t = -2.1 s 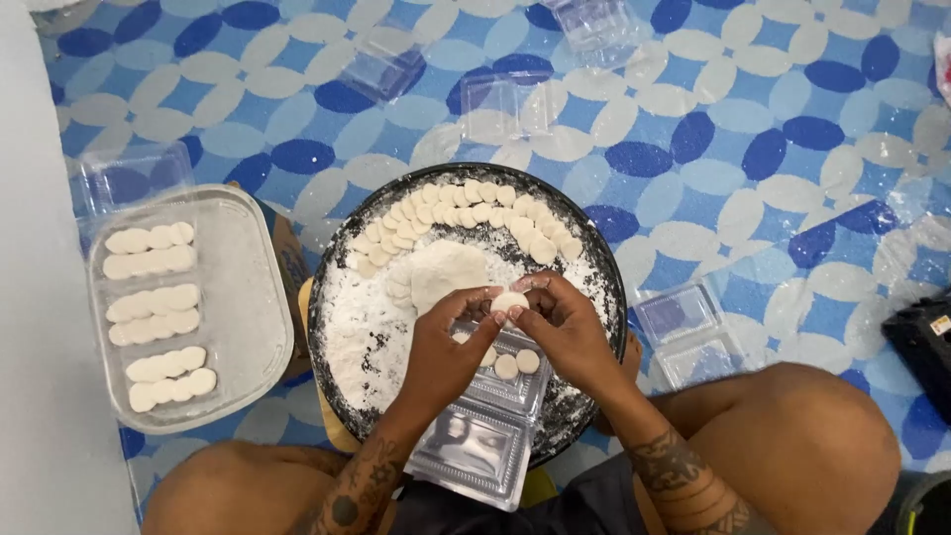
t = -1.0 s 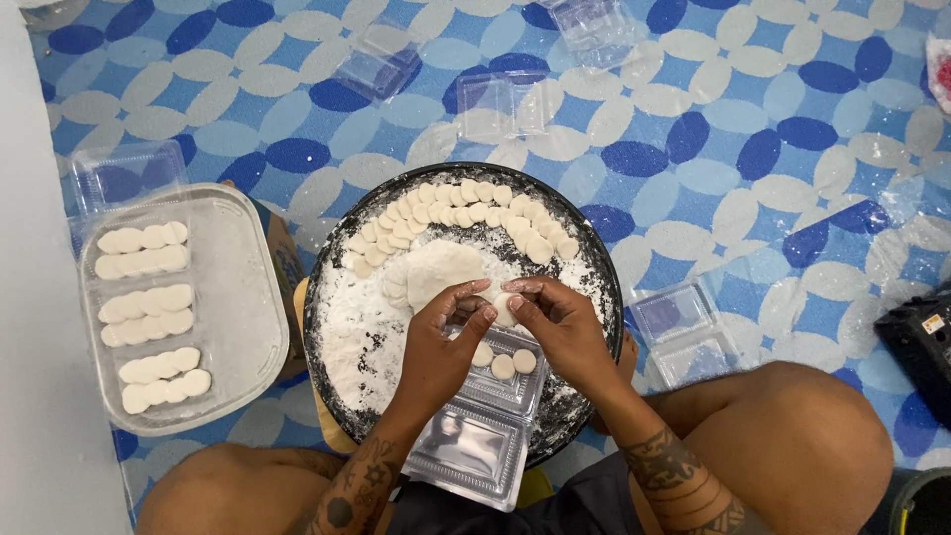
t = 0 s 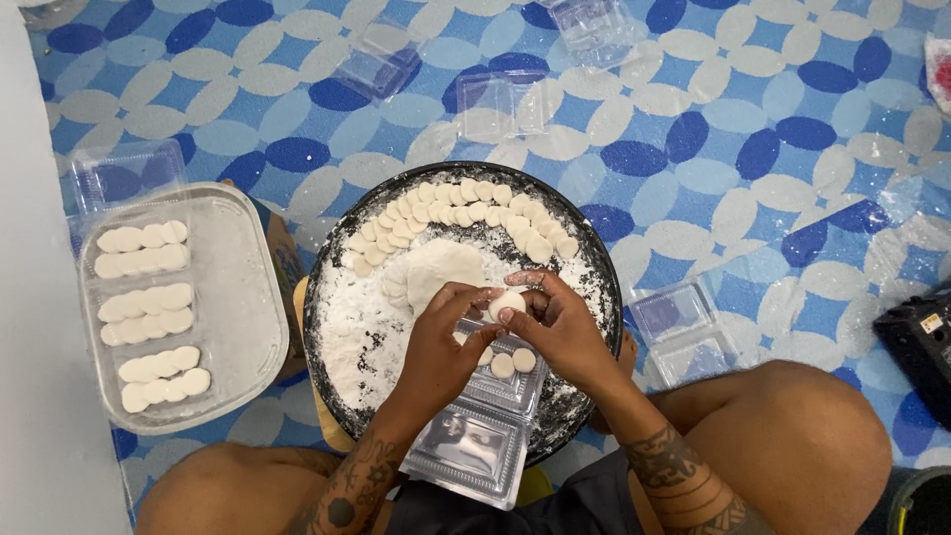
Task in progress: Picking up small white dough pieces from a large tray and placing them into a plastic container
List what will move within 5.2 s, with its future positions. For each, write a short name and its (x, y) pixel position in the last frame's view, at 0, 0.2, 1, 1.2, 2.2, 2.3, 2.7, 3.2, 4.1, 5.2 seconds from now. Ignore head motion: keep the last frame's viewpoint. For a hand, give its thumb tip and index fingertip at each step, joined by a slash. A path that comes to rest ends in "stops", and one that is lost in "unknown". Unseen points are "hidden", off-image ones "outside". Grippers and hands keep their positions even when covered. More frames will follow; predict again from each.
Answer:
left hand: (501, 327)/(499, 293) (501, 328)/(499, 294) (492, 315)/(485, 303) (487, 312)/(487, 306) (505, 330)/(500, 289) (510, 332)/(505, 294) (498, 323)/(497, 290) stops
right hand: (499, 318)/(502, 279) (503, 316)/(506, 280) (508, 304)/(506, 279) stops

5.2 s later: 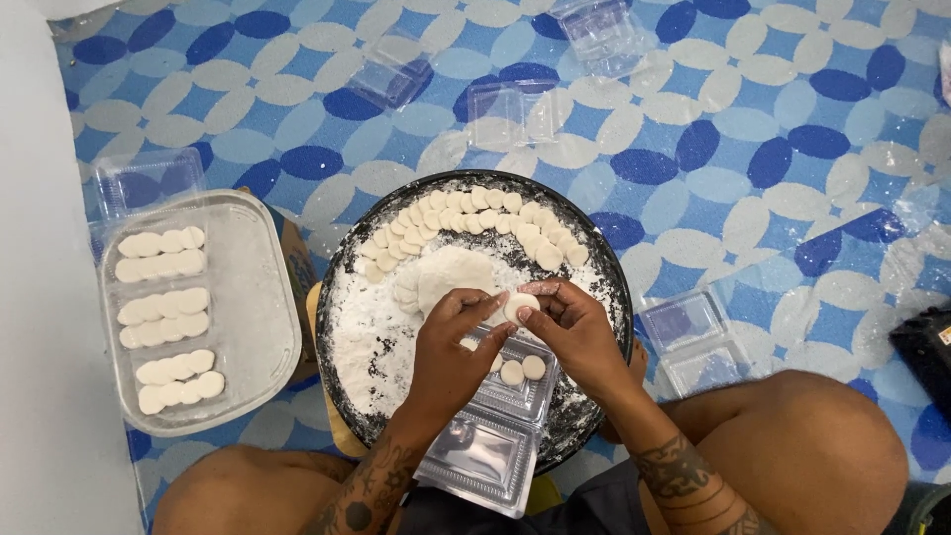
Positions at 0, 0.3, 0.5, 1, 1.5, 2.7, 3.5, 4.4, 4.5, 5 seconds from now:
left hand: (510, 328)/(504, 300) (509, 325)/(505, 304) (511, 325)/(504, 303) (511, 328)/(504, 308) (508, 323)/(503, 305) (519, 334)/(513, 303) (515, 333)/(509, 296) (492, 314)/(486, 282) stops

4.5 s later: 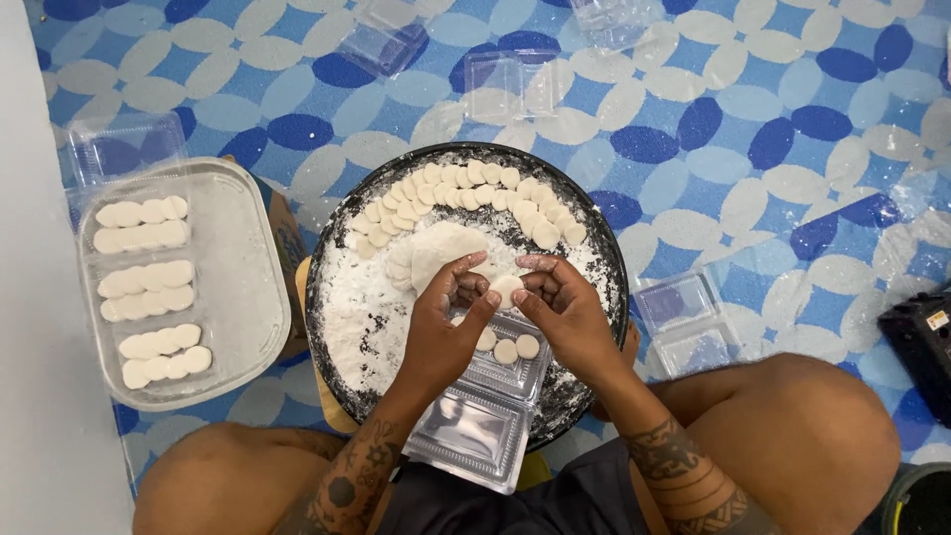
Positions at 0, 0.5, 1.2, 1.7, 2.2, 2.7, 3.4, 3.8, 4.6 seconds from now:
left hand: (493, 294)/(483, 259) (489, 298)/(486, 258) (490, 298)/(487, 265) (492, 291)/(500, 292) (503, 299)/(498, 299) (496, 293)/(501, 301) (506, 301)/(500, 299) (498, 294)/(510, 301) (501, 300)/(506, 309)
right hand: (519, 295)/(521, 262) (516, 299)/(520, 264) (519, 297)/(521, 270) (516, 290)/(511, 282) (511, 298)/(506, 285) (515, 305)/(514, 269) stops

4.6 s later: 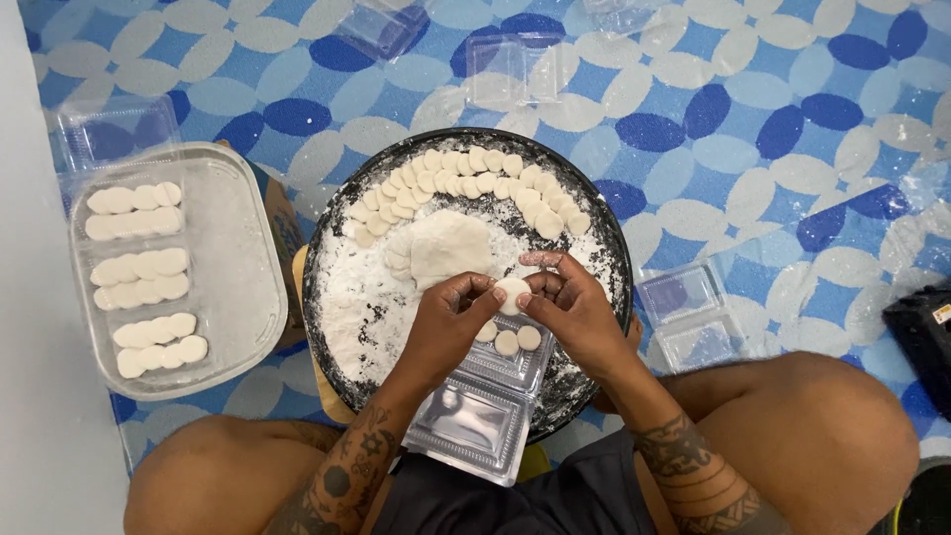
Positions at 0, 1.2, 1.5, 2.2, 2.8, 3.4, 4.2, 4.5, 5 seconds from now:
small white dough disc: (511, 294) (520, 358) stops
small white dough disc: (548, 224) (548, 224) (548, 224) (548, 224) (548, 224) (548, 224) (536, 219) (524, 233) (510, 252)
clear plastic clamshell container: (480, 391) (486, 378) stops
left hand: (504, 293)/(508, 302) (512, 360)/(503, 353) (508, 356)/(503, 336) (467, 335)/(467, 340) (472, 346)/(470, 338) (488, 315)/(481, 305) (491, 297)/(482, 286) (495, 286)/(485, 267) (486, 259)/(489, 231)
right hand: (518, 305)/(520, 258) (530, 358)/(529, 347) (532, 346)/(525, 315) (529, 343)/(525, 340) (516, 348)/(511, 347) (533, 274)/(534, 255) (534, 240)/(541, 233) (530, 238)/(537, 224) (511, 255)/(512, 251)

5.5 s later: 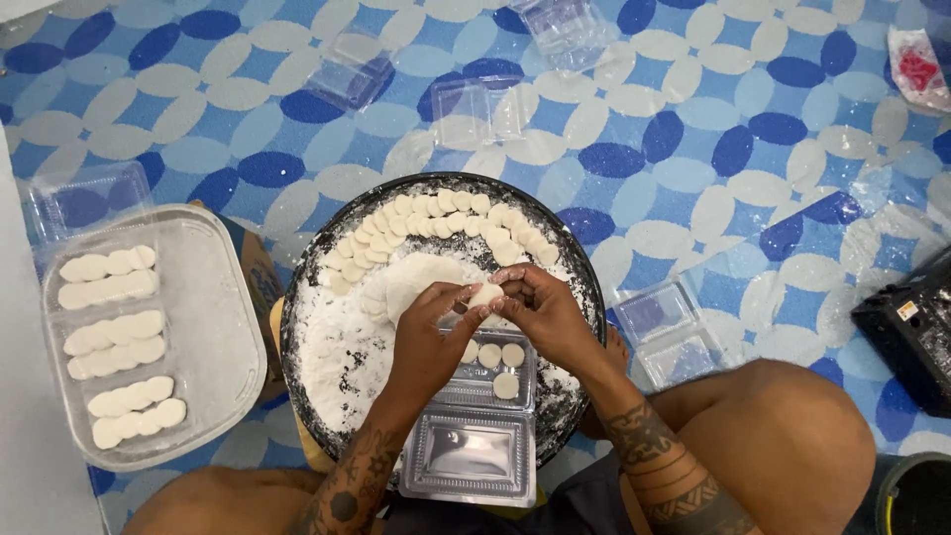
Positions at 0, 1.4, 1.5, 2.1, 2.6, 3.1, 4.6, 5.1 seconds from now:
left hand: (484, 309)/(479, 288) (484, 315)/(481, 307) (477, 308)/(472, 300) (477, 300)/(476, 298) (465, 304)/(465, 297) (468, 313)/(458, 288) (469, 313)/(461, 303) (483, 315)/(471, 298)
right hand: (492, 301)/(490, 279) (493, 304)/(486, 298) (485, 304)/(481, 293) (484, 296)/(484, 289) (477, 301)/(473, 295) (483, 290)/(474, 285) (480, 311)/(477, 294) (492, 299)/(482, 297)

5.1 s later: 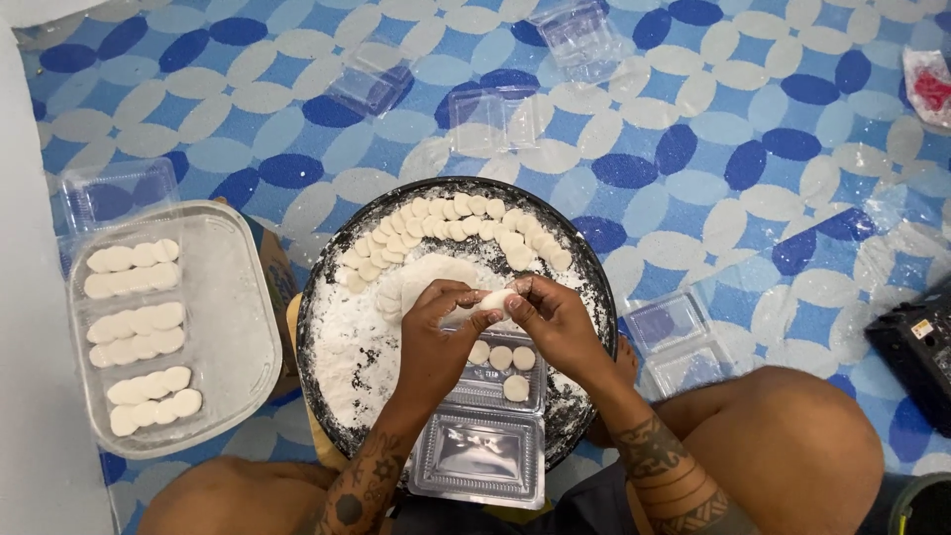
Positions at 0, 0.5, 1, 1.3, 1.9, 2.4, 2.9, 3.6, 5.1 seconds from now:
right hand: (507, 297)/(497, 296) (502, 300)/(496, 299) (499, 306)/(499, 298) (505, 303)/(509, 266) (509, 295)/(500, 302) (492, 303)/(495, 287) (495, 297)/(487, 292) (502, 294)/(501, 277) (514, 290)/(513, 282)

